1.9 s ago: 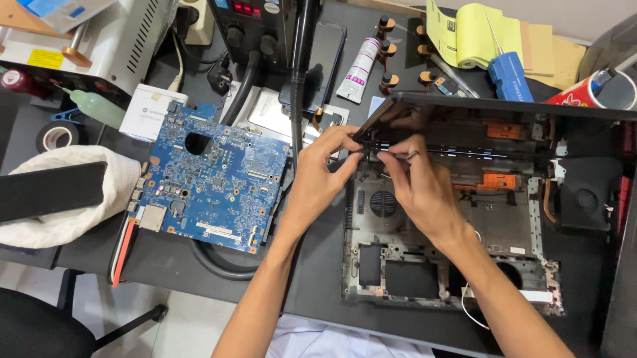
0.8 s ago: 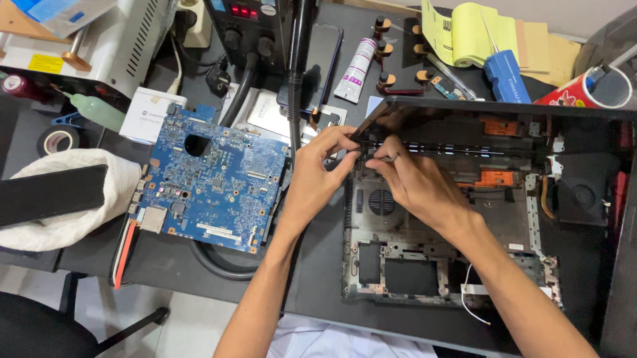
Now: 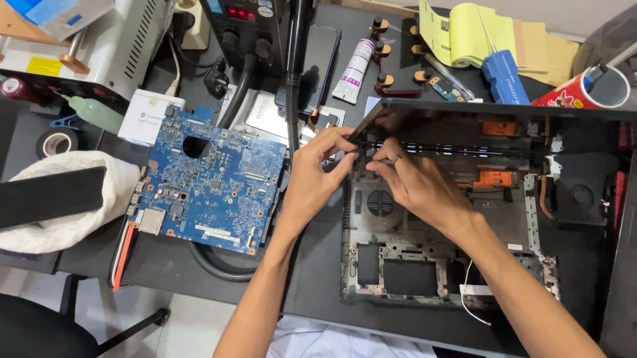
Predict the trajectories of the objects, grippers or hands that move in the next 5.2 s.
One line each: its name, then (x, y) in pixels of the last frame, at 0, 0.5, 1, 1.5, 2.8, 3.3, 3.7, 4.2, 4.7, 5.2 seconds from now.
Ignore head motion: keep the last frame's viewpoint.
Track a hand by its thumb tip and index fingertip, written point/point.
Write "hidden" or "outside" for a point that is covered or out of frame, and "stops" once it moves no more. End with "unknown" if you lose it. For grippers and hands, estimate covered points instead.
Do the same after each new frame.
black disassembled laptop: (457, 201) (456, 203) (456, 202) (457, 203) (462, 208) (462, 209) (461, 210) (462, 212) (460, 213) (468, 213)
metal tweezers: (390, 161) (389, 163) (384, 170) hidden (385, 206) (384, 207) (382, 206) (390, 197) (396, 195) (400, 193)
thin white wire: (469, 266) (468, 270) (468, 270) (467, 279) (475, 237) stops
left hand: (354, 155)/(351, 148) (355, 156)/(353, 149) (355, 156)/(354, 151) (353, 156)/(353, 149) (363, 153)/(367, 131) (370, 150)/(377, 128) (363, 147)/(373, 128) (364, 150)/(374, 128) (359, 149)/(373, 126) (359, 155)/(374, 131)
right hand: (372, 168)/(383, 156) (373, 167)/(385, 155) (369, 176)/(382, 164) (366, 190)/(354, 180) (375, 203)/(385, 197) (375, 199)/(383, 197) (370, 205)/(380, 199) (379, 194)/(388, 188) (385, 192)/(391, 184) (408, 212)/(417, 205)

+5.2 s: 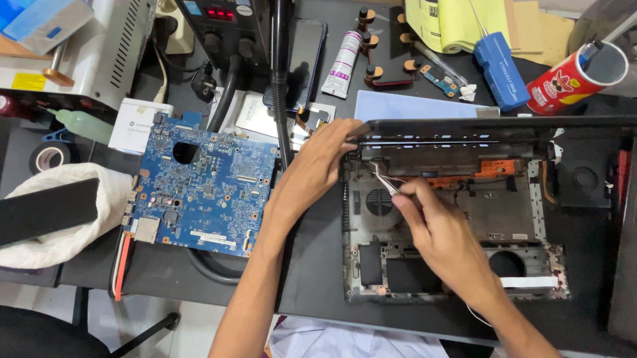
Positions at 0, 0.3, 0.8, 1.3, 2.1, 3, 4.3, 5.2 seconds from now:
metal tweezers: (390, 186) (381, 192) (379, 195) (388, 196) (383, 201) (390, 202) (409, 182) (412, 182)
left hand: (345, 150)/(358, 124) (347, 155)/(358, 133) (350, 156)/(358, 134) (355, 156)/(356, 135) (354, 154)/(361, 135) (352, 155)/(361, 139) stops
right hand: (399, 205)/(408, 196) (385, 211)/(392, 198) (381, 208)/(389, 202) (387, 208)/(390, 211) (369, 194)/(378, 192) (372, 189)/(382, 188) (394, 180)/(395, 176) (391, 178)/(396, 182)

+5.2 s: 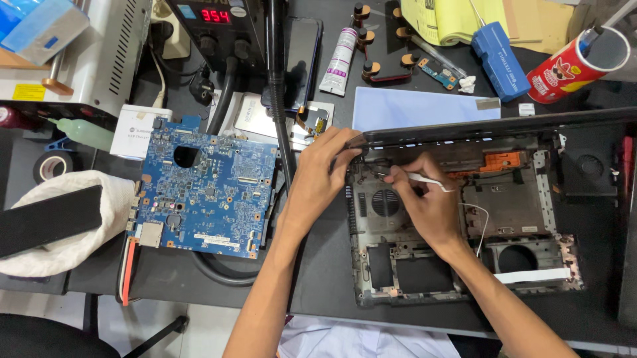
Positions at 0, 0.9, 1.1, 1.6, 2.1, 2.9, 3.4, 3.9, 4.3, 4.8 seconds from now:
metal tweezers: (415, 178) (381, 176) (388, 173) (393, 171) (397, 170) (366, 188) (374, 183) (361, 182) (366, 190) (385, 180)
thin white wire: (487, 214) (487, 222) (489, 220) (474, 217) (483, 294) (453, 212) (454, 211) (456, 239) (457, 261) (475, 272)
right hand: (394, 174)/(399, 178) (385, 187)/(380, 170) (383, 178)/(386, 168) (388, 173)/(394, 158) (385, 173)/(383, 158) (372, 185)/(366, 170) (379, 180)/(374, 166) (378, 176)/(369, 165) (383, 181)/(368, 165) (386, 178)/(383, 166)

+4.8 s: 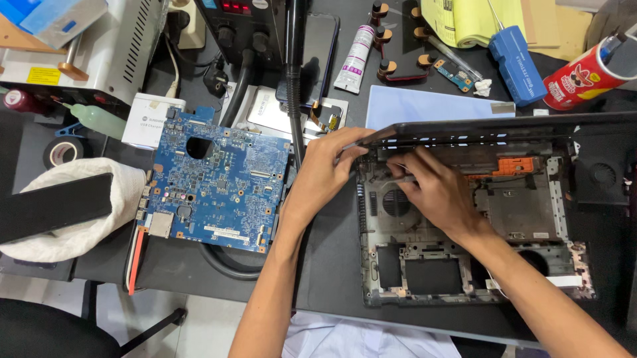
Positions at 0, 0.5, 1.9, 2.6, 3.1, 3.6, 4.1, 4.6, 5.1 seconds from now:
metal tweezers: (397, 180) (393, 194) (403, 179) (394, 177) (401, 178) (400, 177) (392, 163) (382, 157) (380, 160)
thin white wire: (492, 278) (482, 264) (483, 276) (488, 274) (487, 273) (487, 283) (480, 280) (483, 270) (483, 270)
right hand: (398, 178)/(396, 166) (411, 180)/(391, 167) (407, 168)/(403, 159) (389, 174)/(384, 164) (401, 174)/(395, 167) (404, 166)/(407, 154) (384, 168)/(384, 156) (378, 167)/(379, 155) (375, 174)/(379, 163)

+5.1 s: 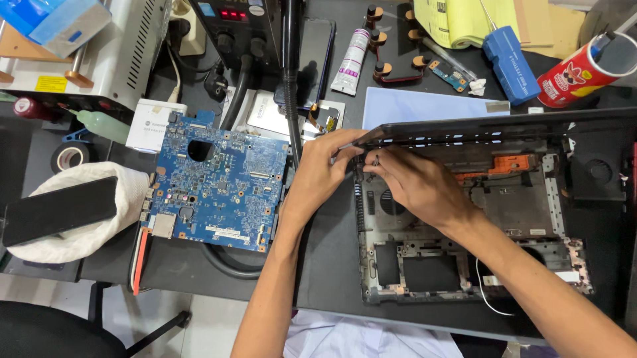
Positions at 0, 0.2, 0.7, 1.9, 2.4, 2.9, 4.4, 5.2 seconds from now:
metal tweezers: (375, 161) (377, 163) (419, 177) (408, 181) (410, 181) (411, 183) (395, 171) (386, 170)
thin white wire: (477, 267) (475, 266) (479, 266) (479, 266) (479, 266) (474, 268) (483, 216) (491, 201)
left hand: (349, 152)/(368, 129) (350, 152)/(369, 132) (366, 145)/(369, 115) (346, 176)/(355, 166) (364, 181)/(380, 160) (366, 182)/(377, 162) (362, 179)/(362, 166) (361, 177)/(374, 166)
right hand: (371, 175)/(375, 164) (374, 174)/(373, 161) (419, 180)/(420, 168) (416, 201)/(415, 180) (417, 201)/(422, 180) (427, 207)/(433, 189) (390, 178)/(393, 166) (393, 176)/(388, 165)

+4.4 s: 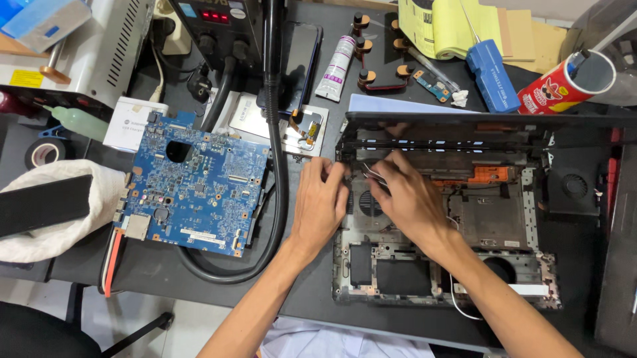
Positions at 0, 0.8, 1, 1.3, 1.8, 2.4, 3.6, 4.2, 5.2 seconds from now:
metal tweezers: (376, 177) (368, 176) (375, 173) (369, 173) (366, 176) (370, 182) (393, 196) (398, 194) (392, 203)
thin white wire: (456, 224) (464, 209) (463, 208) (455, 209) (452, 261) (456, 231) (465, 274) (460, 272) (456, 286)
left hand: (343, 184)/(343, 171) (343, 182)/(356, 171) (345, 190)/(359, 174) (346, 198)/(358, 180) (344, 191)/(358, 173) (342, 188)/(357, 175) (356, 202)/(381, 184) (356, 208)/(383, 191) (357, 212)/(382, 199)
right hand: (371, 184)/(375, 172) (374, 182)/(369, 171) (376, 182)/(373, 170) (379, 180)/(374, 167) (390, 181)/(378, 172) (371, 191)/(368, 183) (398, 209)/(399, 191) (412, 211)/(414, 198) (404, 223)/(408, 208)

